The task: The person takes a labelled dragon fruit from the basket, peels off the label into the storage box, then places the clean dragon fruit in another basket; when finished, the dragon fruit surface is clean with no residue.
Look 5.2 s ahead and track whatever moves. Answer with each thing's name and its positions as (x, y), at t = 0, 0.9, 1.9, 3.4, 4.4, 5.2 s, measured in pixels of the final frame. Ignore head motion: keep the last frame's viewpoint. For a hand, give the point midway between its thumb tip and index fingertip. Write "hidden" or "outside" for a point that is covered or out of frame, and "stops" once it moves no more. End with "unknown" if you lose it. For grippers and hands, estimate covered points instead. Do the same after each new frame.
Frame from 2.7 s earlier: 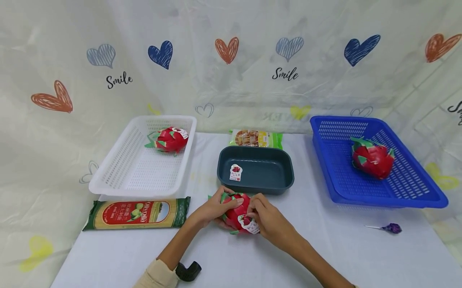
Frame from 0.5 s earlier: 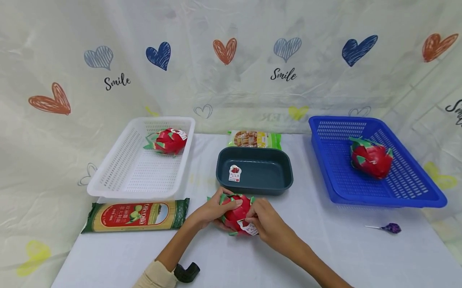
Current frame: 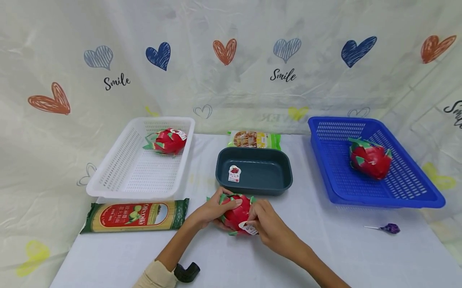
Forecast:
red dragon fruit: (238, 214) (240, 215) (241, 215) (241, 215) (240, 217) (248, 240)
white fruit label sticker: (248, 228) (258, 195) (252, 173) stops
left hand: (242, 201) (242, 201) (242, 201) (242, 201) (242, 202) (249, 214)
right hand: (255, 225) (267, 186) (261, 168) (260, 175) (302, 141) unknown

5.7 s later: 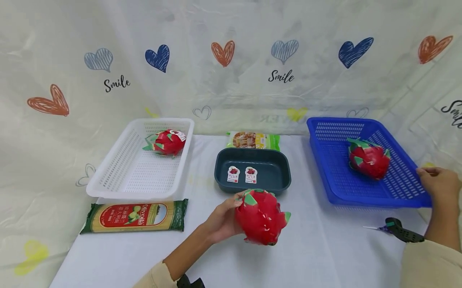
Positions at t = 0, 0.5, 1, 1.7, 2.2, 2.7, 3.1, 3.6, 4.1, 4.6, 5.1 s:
red dragon fruit: (260, 218) (270, 187) (312, 170) (353, 161) (366, 160) (367, 181) (365, 183) stops
left hand: (258, 200) (274, 173) (313, 155) (347, 142) (376, 156) (378, 184) (379, 184) (378, 184) (378, 184) (379, 187) (375, 192)

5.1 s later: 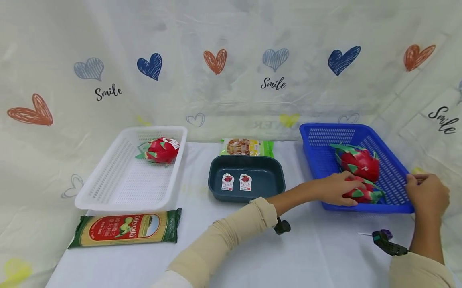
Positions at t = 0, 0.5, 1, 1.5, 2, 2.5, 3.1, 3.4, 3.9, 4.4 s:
left hand: (368, 197) (344, 199) (303, 180) (237, 130) (192, 119) (166, 128) (166, 143) (167, 143) (165, 148) (163, 149)
right hand: (427, 179) (429, 178) (433, 171) (361, 139) (237, 171) (187, 197) (174, 193) stops

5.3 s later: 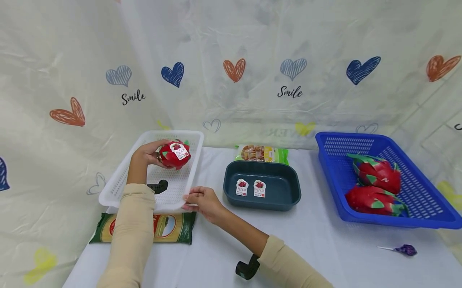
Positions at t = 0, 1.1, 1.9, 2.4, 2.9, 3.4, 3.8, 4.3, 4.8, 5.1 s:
red dragon fruit: (173, 154) (207, 166) (238, 228) (245, 228) (249, 229) (252, 231) stops
white fruit label sticker: (179, 150) (211, 172) (248, 236) (259, 229) (265, 226) stops
left hand: (176, 144) (203, 153) (237, 212) (243, 218) (241, 216) (258, 212) stops
right hand: (191, 195) (244, 181) (263, 195) (265, 209) (270, 209) (269, 216) (269, 220) stops

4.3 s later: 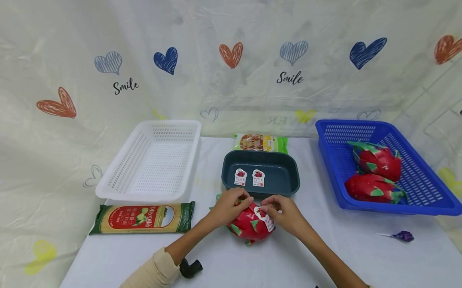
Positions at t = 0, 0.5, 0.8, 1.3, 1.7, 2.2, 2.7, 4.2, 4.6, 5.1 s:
white fruit label sticker: (264, 218) (265, 220) (264, 218) (264, 219) (264, 218) (268, 218) (281, 174) (273, 177) stops
left hand: (258, 203) (257, 203) (255, 203) (249, 203) (256, 209) stops
right hand: (269, 208) (269, 211) (270, 210) (270, 207) (269, 212) (275, 209) (292, 167) (285, 173) (283, 174) (277, 177)

